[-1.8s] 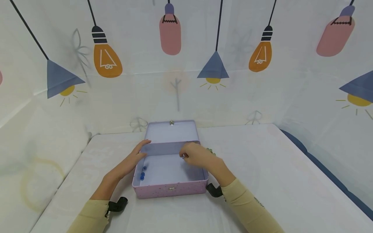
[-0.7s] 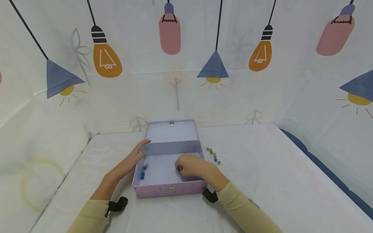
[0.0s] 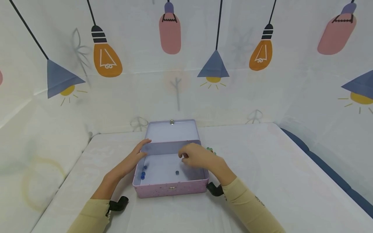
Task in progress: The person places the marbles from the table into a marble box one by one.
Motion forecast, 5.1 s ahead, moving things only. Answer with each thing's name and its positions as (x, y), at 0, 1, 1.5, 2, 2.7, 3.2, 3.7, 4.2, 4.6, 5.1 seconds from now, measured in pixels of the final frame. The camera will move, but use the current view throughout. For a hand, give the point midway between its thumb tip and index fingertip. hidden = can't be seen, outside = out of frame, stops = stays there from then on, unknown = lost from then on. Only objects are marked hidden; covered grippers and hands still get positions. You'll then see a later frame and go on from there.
brown glass marble: hidden hidden hidden hidden hidden (210, 148) (211, 141) (205, 136) (195, 139) (186, 148)
right hand: (181, 161) (200, 141) (207, 146) (209, 151) (212, 151) (212, 149) (210, 143) (204, 139) (194, 143) (184, 152)

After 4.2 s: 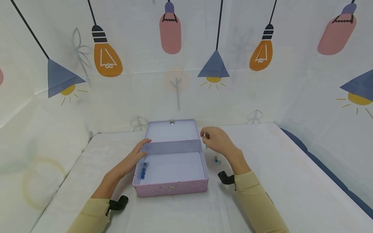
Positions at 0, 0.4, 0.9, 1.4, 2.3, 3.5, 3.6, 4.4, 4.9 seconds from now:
brown glass marble: (205, 136) (195, 140) (187, 149) (180, 159) (183, 166) (151, 170) stops
right hand: (204, 139) (194, 143) (184, 152) (179, 162) (185, 171) (182, 155) (183, 153) (196, 140) (204, 141)

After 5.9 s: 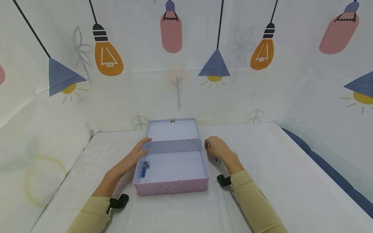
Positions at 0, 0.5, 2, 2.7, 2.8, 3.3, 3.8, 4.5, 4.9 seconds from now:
teal glass marble: (207, 146) (207, 142) (186, 151) (183, 160) (181, 162) (181, 164) (181, 168) stops
right hand: (208, 149) (207, 144) (184, 153) (183, 165) (183, 166) (182, 168) (181, 161) (192, 145) (204, 137)

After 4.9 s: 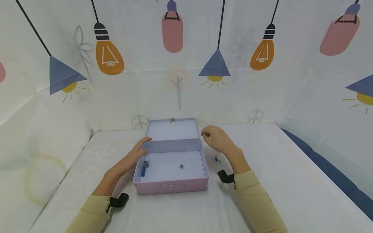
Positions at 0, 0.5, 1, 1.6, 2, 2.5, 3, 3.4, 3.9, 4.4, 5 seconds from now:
green glass marble: hidden hidden (212, 143) (212, 143) (212, 141) (208, 137) (199, 140) (190, 146) (182, 156) (180, 164) (180, 165)
right hand: (204, 137) (214, 140) (212, 145) (213, 147) (212, 144) (207, 139) (197, 141) (189, 150) (183, 159) (180, 167) (179, 167)

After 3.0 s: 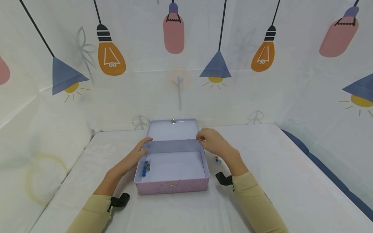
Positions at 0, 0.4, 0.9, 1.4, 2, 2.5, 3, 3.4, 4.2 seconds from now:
green glass marble: (200, 140) (192, 146) (184, 156) (181, 164) (181, 164) (147, 177) stops
right hand: (198, 142) (190, 151) (184, 159) (181, 168) (180, 168) (180, 158) (190, 147) (201, 140) (220, 151)

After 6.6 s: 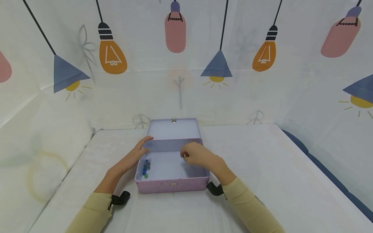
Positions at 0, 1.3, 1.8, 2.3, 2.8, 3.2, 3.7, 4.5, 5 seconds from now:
pale green glass marble: (185, 155) (181, 167) (151, 169) stops
olive-yellow glass marble: (217, 157) (217, 157) (217, 157) (217, 157) (217, 157) (215, 155) (213, 147) (202, 141) (190, 151)
right hand: (184, 160) (180, 167) (190, 151) (204, 142) (215, 152) (217, 157) (216, 151) (200, 144) (189, 155)

